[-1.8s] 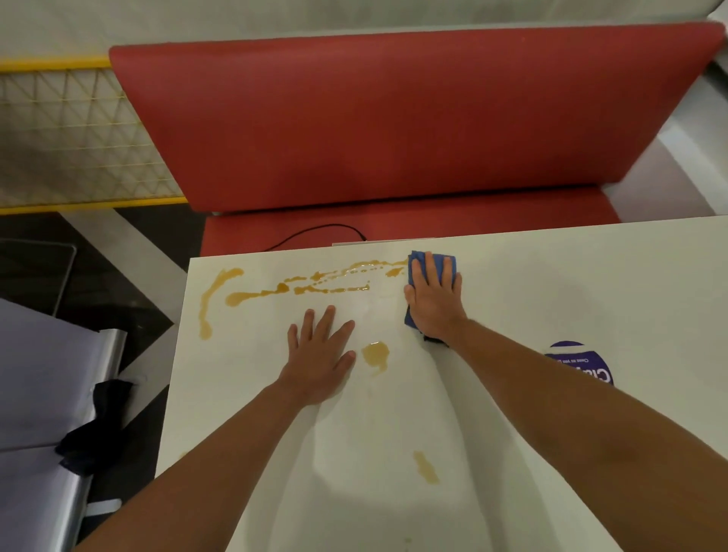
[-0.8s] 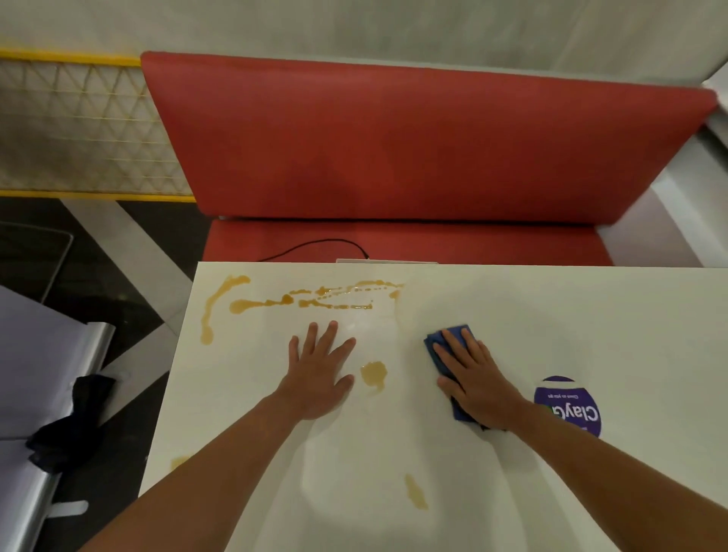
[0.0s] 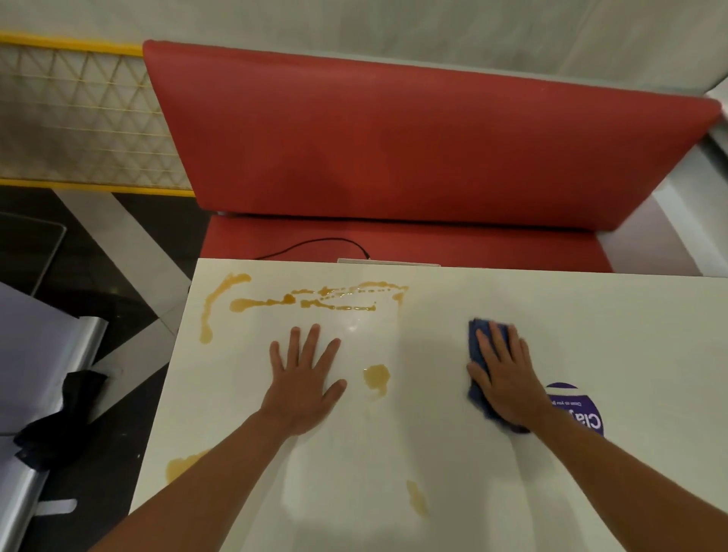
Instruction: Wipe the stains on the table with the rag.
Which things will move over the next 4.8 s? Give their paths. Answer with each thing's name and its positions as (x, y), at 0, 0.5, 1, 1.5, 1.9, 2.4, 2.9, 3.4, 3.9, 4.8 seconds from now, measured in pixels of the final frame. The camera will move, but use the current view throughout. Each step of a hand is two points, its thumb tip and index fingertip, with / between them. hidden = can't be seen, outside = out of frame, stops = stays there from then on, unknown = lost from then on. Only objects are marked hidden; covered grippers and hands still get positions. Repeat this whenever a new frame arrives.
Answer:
blue rag: (497, 373) (432, 383) (408, 330) (445, 317) (447, 365) (397, 331) (425, 309) (448, 319) (425, 336) (442, 342)
right hand: (473, 365)/(482, 345) (415, 383)/(414, 350) (388, 326)/(394, 302) (424, 306)/(432, 288) (434, 370)/(426, 342) (384, 339)/(380, 314) (406, 301)/(413, 276) (431, 318)/(426, 298) (414, 346)/(403, 320) (424, 342)/(431, 322)

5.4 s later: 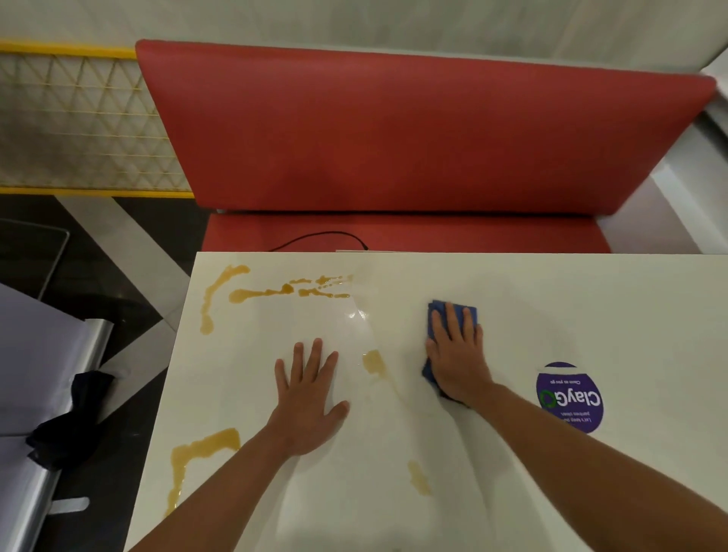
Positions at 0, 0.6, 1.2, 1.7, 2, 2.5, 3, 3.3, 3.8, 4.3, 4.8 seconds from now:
blue rag: (452, 348) (463, 356) (471, 367) (433, 393) (424, 342) (458, 353) (459, 415) (467, 435) (467, 436) (472, 428) (430, 449)
left hand: (345, 399)/(333, 349) (344, 404)/(332, 353) (344, 405)/(332, 354) (330, 404)/(315, 359) (328, 402)/(316, 358) (323, 398)/(316, 356) (328, 405)/(316, 360) (350, 442)/(335, 396) (354, 442)/(346, 394) (357, 469)/(353, 417) (355, 470)/(352, 419)
right hand: (433, 341)/(438, 322) (447, 349)/(450, 328) (454, 359)/(452, 331) (419, 400)/(408, 370) (401, 335)/(414, 315) (438, 347)/(441, 325) (447, 426)/(438, 388) (444, 436)/(457, 403) (449, 435)/(461, 402) (456, 423)/(460, 398) (420, 457)/(419, 421)

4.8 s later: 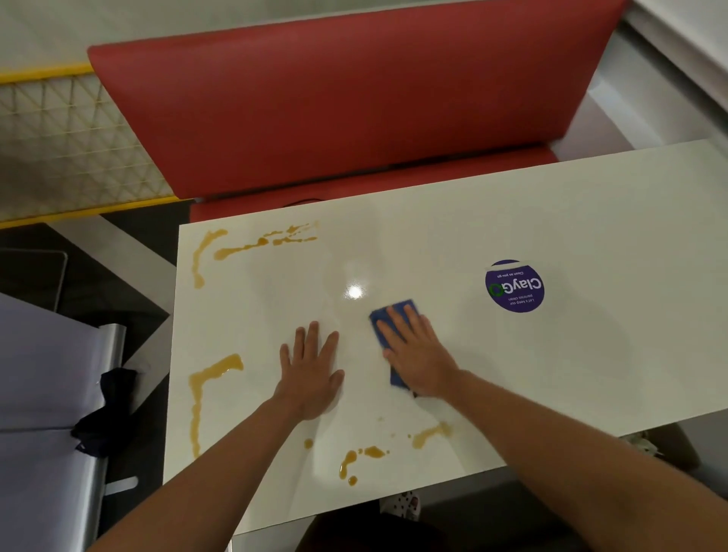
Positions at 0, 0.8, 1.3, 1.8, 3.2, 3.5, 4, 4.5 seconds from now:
blue rag: (402, 345) (460, 340) (538, 382) (495, 418) (480, 402) (428, 433) (422, 408) (424, 392)
left hand: (339, 366)/(331, 330) (353, 374)/(343, 335) (360, 389)/(350, 346) (354, 396)/(351, 352) (340, 402)/(349, 357) (330, 412)/(341, 370) (316, 466)/(321, 403) (316, 471)/(323, 402)
right hand: (392, 350)/(390, 326) (441, 345)/(449, 324) (522, 373)/(535, 358) (476, 410)/(496, 388) (463, 393)/(483, 382) (408, 424)/(434, 404) (399, 400)/(416, 373) (399, 385)/(419, 361)

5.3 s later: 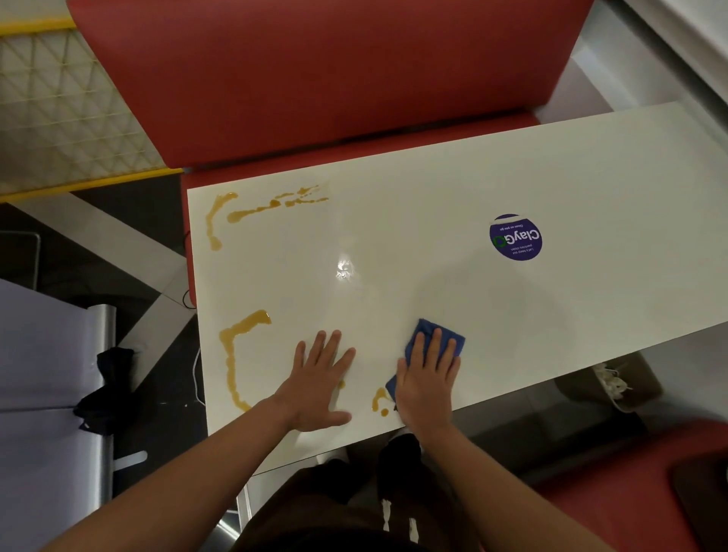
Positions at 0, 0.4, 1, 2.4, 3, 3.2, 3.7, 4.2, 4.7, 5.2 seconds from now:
blue rag: (424, 366) (447, 354) (426, 356) (398, 381) (388, 355) (416, 363) (380, 350) (402, 316) (430, 349) (375, 333)
left hand: (350, 414)/(351, 347) (348, 410)/(342, 348) (333, 409)/(322, 351) (329, 400)/(321, 347) (328, 384)/(318, 336) (328, 387)/(318, 339) (328, 386)/(319, 339) (327, 387)/(318, 341) (311, 394)/(305, 349) (308, 398)/(301, 346)
right hand: (404, 362)/(422, 339) (427, 359)/(439, 337) (410, 354)/(427, 332) (378, 381)/(399, 356) (370, 365)/(375, 332) (407, 375)/(405, 343) (365, 367)/(362, 334) (380, 315)/(393, 292) (413, 347)/(420, 328) (359, 333)/(366, 310)

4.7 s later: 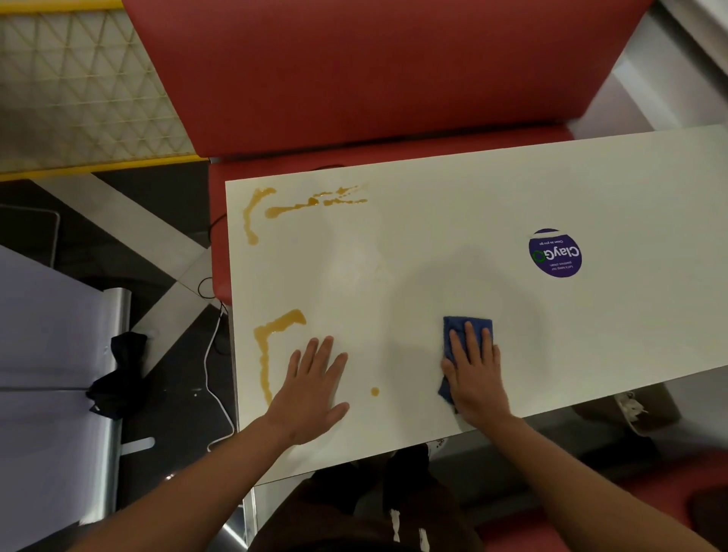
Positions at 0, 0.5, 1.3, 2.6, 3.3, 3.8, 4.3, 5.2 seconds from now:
blue rag: (466, 362) (410, 341) (407, 340) (499, 347) (412, 349) (381, 314) (376, 261) (402, 205)
left hand: (346, 400)/(340, 353) (342, 404)/(337, 350) (343, 404)/(337, 349) (342, 403)/(338, 349) (353, 389)/(339, 343) (329, 319)/(324, 293) (322, 236)/(309, 226) (321, 239)/(309, 225)
right hand: (450, 359)/(455, 339) (395, 341)/(401, 318) (390, 340)/(398, 318) (476, 340)/(495, 326) (399, 352)/(400, 327) (364, 322)/(366, 297) (365, 266)/(362, 245) (386, 201)/(395, 186)

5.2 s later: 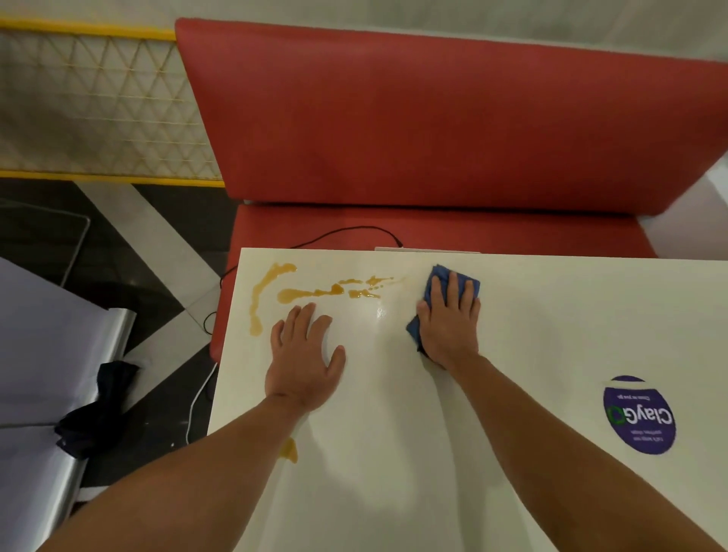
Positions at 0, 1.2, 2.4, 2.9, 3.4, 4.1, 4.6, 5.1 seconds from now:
blue rag: (445, 313) (467, 339) (388, 351) (388, 351) (371, 344) (370, 361) (356, 356) (343, 320)
left hand: (338, 346)/(327, 321) (336, 346)/(323, 316) (333, 342)/(323, 317) (386, 348)/(373, 313) (396, 333)/(391, 301) (398, 352)/(398, 318) (378, 342)/(367, 310) (367, 307)/(354, 278)
right hand: (426, 305)/(439, 285) (451, 338)/(450, 313) (416, 333)/(422, 307) (437, 335)/(448, 306) stops

